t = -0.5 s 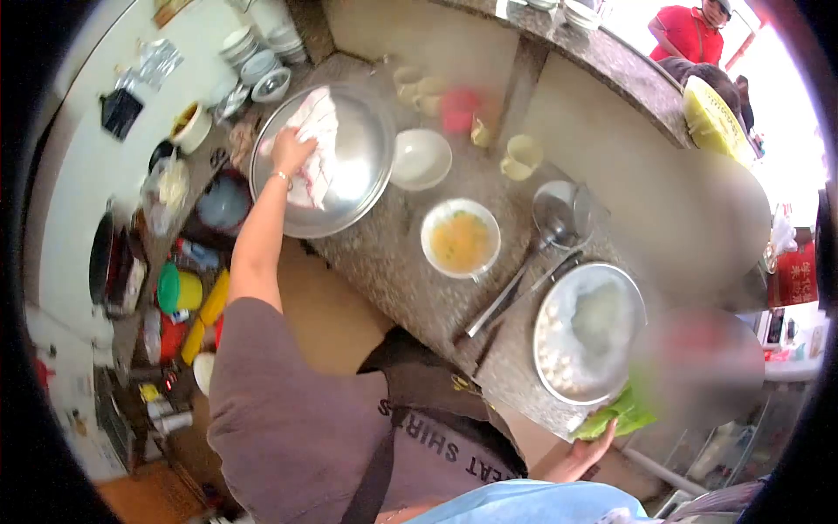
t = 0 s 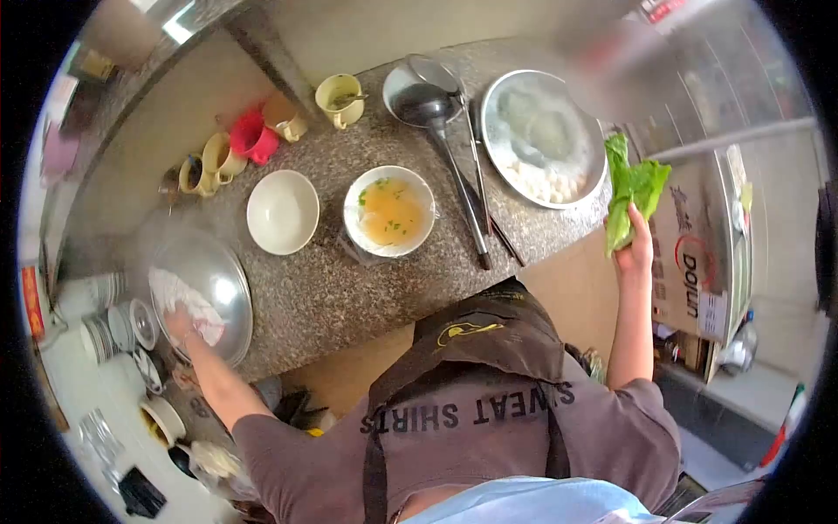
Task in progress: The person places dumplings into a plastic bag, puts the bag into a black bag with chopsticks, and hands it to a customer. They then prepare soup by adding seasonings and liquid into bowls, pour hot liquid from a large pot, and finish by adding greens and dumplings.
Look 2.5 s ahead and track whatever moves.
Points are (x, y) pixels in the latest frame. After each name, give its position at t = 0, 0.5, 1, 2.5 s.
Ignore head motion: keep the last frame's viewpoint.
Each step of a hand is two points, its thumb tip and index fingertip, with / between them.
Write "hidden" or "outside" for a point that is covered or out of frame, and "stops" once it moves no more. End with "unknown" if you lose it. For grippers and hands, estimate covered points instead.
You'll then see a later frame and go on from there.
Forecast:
green lettuce leaves: (630, 191) (568, 146) (596, 123) (598, 125)
left hand: (179, 299)/(166, 307) (501, 190)/(487, 159) (600, 137)/(590, 125) (603, 131)/(594, 122)
right hand: (630, 205)/(625, 195) (575, 160)/(571, 151) (599, 131)/(593, 116) (616, 130)/(611, 118)

